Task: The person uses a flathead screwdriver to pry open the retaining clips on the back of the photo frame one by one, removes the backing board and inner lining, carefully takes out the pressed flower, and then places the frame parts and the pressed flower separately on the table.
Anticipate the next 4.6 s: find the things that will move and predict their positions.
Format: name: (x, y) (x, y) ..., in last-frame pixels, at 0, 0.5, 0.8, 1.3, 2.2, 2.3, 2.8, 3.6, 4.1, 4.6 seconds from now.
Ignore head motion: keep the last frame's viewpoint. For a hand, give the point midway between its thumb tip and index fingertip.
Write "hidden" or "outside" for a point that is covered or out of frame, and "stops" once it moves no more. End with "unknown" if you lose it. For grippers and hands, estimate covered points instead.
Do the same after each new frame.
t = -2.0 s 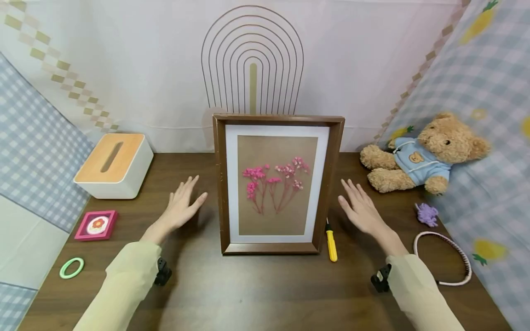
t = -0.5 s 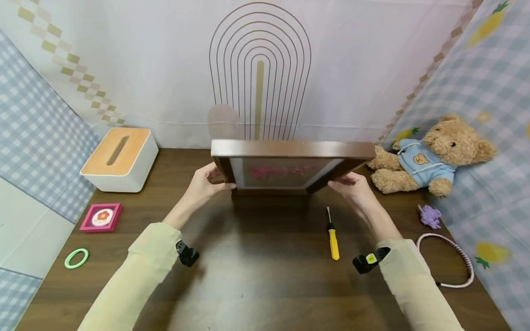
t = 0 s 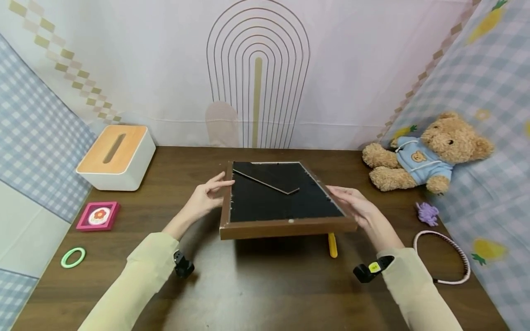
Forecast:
brown wooden photo frame: (277, 192) (272, 199) (272, 203) stops
yellow-handled flathead screwdriver: (332, 239) (332, 239) (332, 239) (332, 239) (331, 232) (333, 234) (330, 201) (260, 219) (255, 217) (257, 215)
left hand: (232, 190) (226, 197) (230, 203) (230, 207) (230, 206) (231, 207) (230, 207) (231, 213) stops

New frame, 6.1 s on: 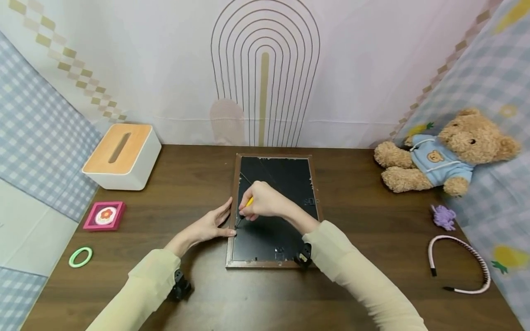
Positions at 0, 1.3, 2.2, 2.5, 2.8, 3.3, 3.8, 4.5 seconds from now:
yellow-handled flathead screwdriver: (245, 210) (268, 195) (260, 178) (260, 174) (261, 174) (260, 175) (260, 174) (241, 167)
left hand: (236, 214) (237, 220) (240, 189) stops
right hand: (244, 214) (270, 194) (263, 179) (264, 175) (264, 175) (263, 176) (264, 175) (240, 170)

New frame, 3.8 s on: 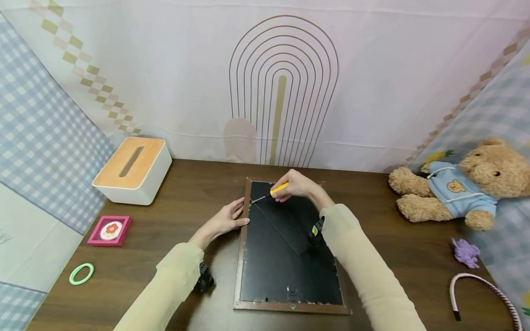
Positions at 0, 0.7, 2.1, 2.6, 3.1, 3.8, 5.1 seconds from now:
brown wooden photo frame: (287, 240) (287, 240) (287, 240) (287, 240) (287, 240) hidden (310, 254)
yellow-handled flathead screwdriver: (271, 193) (251, 185) (272, 194) (273, 192) (274, 190) (351, 215) (328, 216)
right hand: (274, 194) (251, 189) (278, 198) (254, 186) (275, 193) (350, 214) (328, 219)

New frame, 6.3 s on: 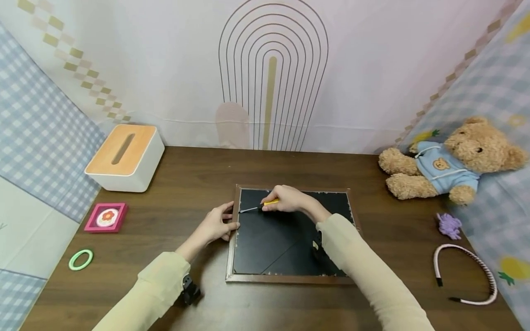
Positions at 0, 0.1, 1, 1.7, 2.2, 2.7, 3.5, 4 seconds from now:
brown wooden photo frame: (296, 231) (296, 231) (296, 231) (296, 231) (296, 231) (298, 241) (284, 236) (279, 210)
yellow-handled flathead screwdriver: (263, 206) (264, 205) (256, 201) (276, 193) (291, 187) (328, 197) (311, 202) (287, 204)
left hand: (238, 212) (238, 212) (239, 213) (239, 213) (239, 212) (239, 214) (244, 210) (237, 229)
right hand: (264, 207) (264, 207) (258, 206) (238, 191) (290, 189) (326, 198) (314, 203) (290, 207)

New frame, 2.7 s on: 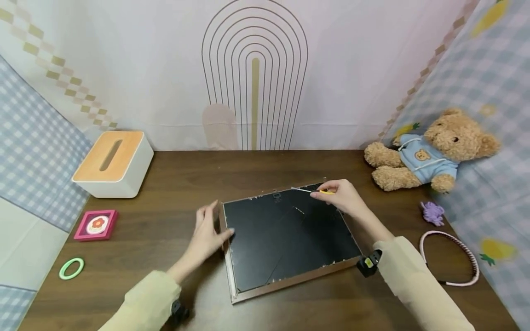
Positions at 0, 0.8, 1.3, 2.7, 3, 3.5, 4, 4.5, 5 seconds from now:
brown wooden photo frame: (289, 236) (276, 232) (269, 208) stops
yellow-handled flathead screwdriver: (316, 192) (300, 197) (277, 201) (238, 209) (236, 202) (245, 209) (246, 208) (247, 207) (252, 205)
left hand: (230, 214) (235, 209) (229, 229) (231, 217) stops
right hand: (315, 193) (303, 199) (280, 204) (244, 211) (241, 210) (246, 216) (226, 211) (246, 210) (251, 207)

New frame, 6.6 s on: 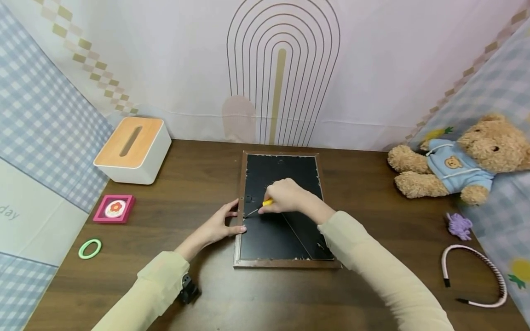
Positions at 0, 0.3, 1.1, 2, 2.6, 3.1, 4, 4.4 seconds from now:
brown wooden photo frame: (284, 205) (284, 205) (284, 205) (289, 225) stops
yellow-handled flathead screwdriver: (263, 205) (255, 204) (257, 202) (285, 187) (272, 182) (269, 181) (282, 177) (288, 175)
left hand: (244, 213) (244, 213) (244, 212) (245, 198) (251, 185) stops
right hand: (266, 210) (261, 207) (260, 205) (284, 188) (270, 183) (266, 182) (248, 173) (284, 177)

